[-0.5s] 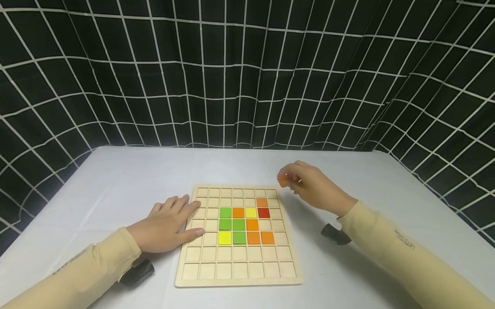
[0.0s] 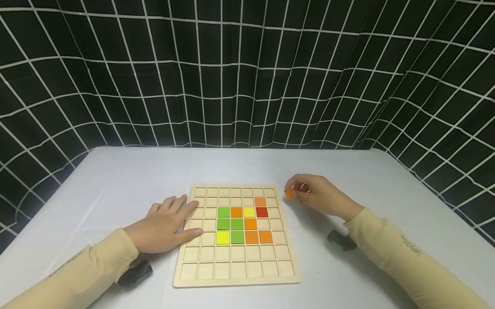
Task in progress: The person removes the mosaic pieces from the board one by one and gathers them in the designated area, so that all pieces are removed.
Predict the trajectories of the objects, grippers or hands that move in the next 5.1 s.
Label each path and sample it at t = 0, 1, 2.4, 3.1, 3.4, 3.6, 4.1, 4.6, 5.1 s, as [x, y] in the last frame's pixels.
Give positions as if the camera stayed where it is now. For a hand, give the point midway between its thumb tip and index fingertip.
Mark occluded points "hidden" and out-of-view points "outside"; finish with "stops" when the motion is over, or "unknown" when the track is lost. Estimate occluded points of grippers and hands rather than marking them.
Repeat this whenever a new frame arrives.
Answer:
light orange square tile: [260, 202] [260, 202] [260, 202] [260, 201] [259, 201] [259, 200] [261, 200] [271, 192] [300, 196]
right hand: [298, 193] [296, 203] [278, 197] [261, 203] [259, 203] [259, 204] [261, 205] [272, 196] [303, 200]

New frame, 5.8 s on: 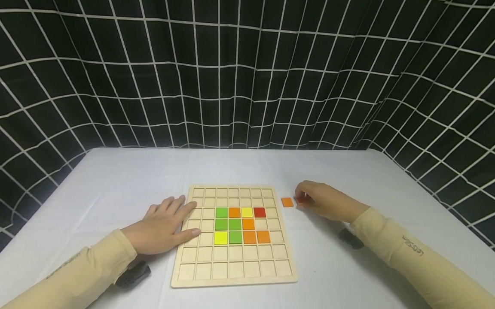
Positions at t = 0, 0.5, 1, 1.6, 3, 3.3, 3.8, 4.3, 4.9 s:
red square tile: [260, 212] [260, 212] [260, 212] [260, 212] [260, 213] [261, 212] [270, 202] [306, 197] [314, 201]
right hand: [303, 204] [302, 206] [289, 202] [265, 216] [264, 217] [263, 217] [275, 207] [315, 202] [323, 205]

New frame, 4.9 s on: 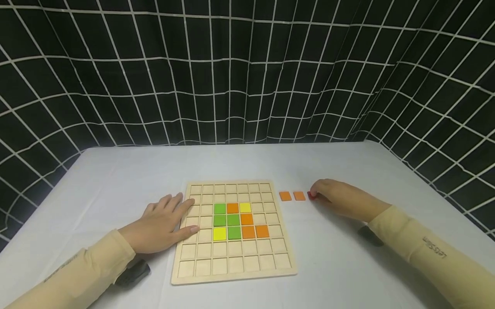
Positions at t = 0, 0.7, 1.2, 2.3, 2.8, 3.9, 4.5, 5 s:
orange square tile: [262, 231] [262, 231] [262, 231] [260, 232] [261, 233] [291, 208] stops
right hand: [320, 198] [309, 197] [273, 225] [264, 235] [266, 239] [300, 213] [297, 215] [293, 212]

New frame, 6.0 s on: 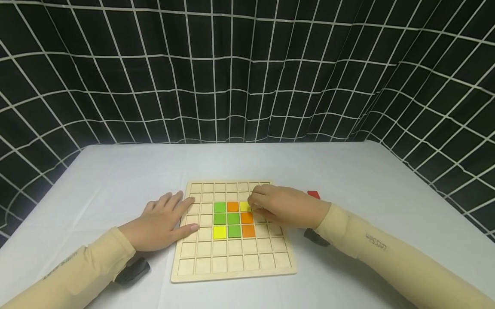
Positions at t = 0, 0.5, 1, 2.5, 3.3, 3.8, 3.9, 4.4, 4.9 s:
yellow square tile: [245, 206] [243, 206] [244, 207] [305, 205] stops
right hand: [260, 212] [252, 207] [249, 212] [315, 209] [312, 213] [307, 204] [305, 204] [298, 208] [259, 217]

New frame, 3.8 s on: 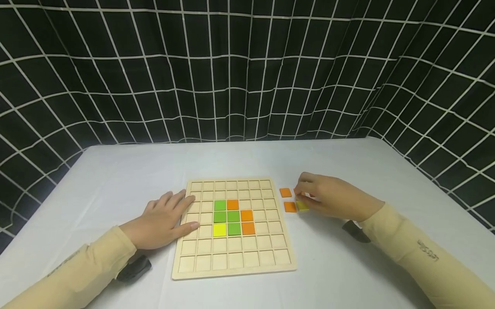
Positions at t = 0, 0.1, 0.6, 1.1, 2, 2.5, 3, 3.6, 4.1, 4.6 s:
orange square tile: [247, 215] [247, 215] [247, 215] [247, 215] [246, 219] [251, 210] [302, 201] [317, 205] stops
right hand: [306, 201] [304, 202] [298, 205] [258, 215] [252, 222] [258, 214] [309, 207] [326, 211] [311, 208] [265, 223]

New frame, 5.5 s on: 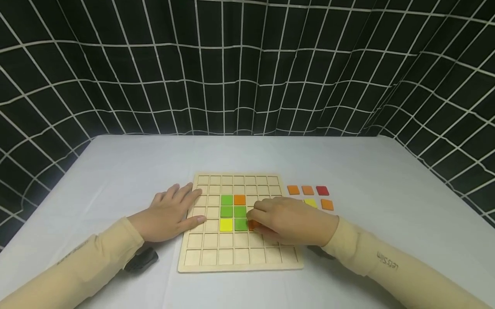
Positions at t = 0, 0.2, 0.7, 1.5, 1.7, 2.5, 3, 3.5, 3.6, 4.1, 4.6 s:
orange square tile: [252, 225] [253, 224] [253, 225] [254, 224] [254, 223] [269, 211] [302, 209] [299, 214] [299, 214] hidden hidden
right hand: [259, 225] [259, 224] [258, 229] [259, 227] [258, 227] [277, 214] [310, 214] [308, 219] [308, 219] [286, 213] [251, 199]

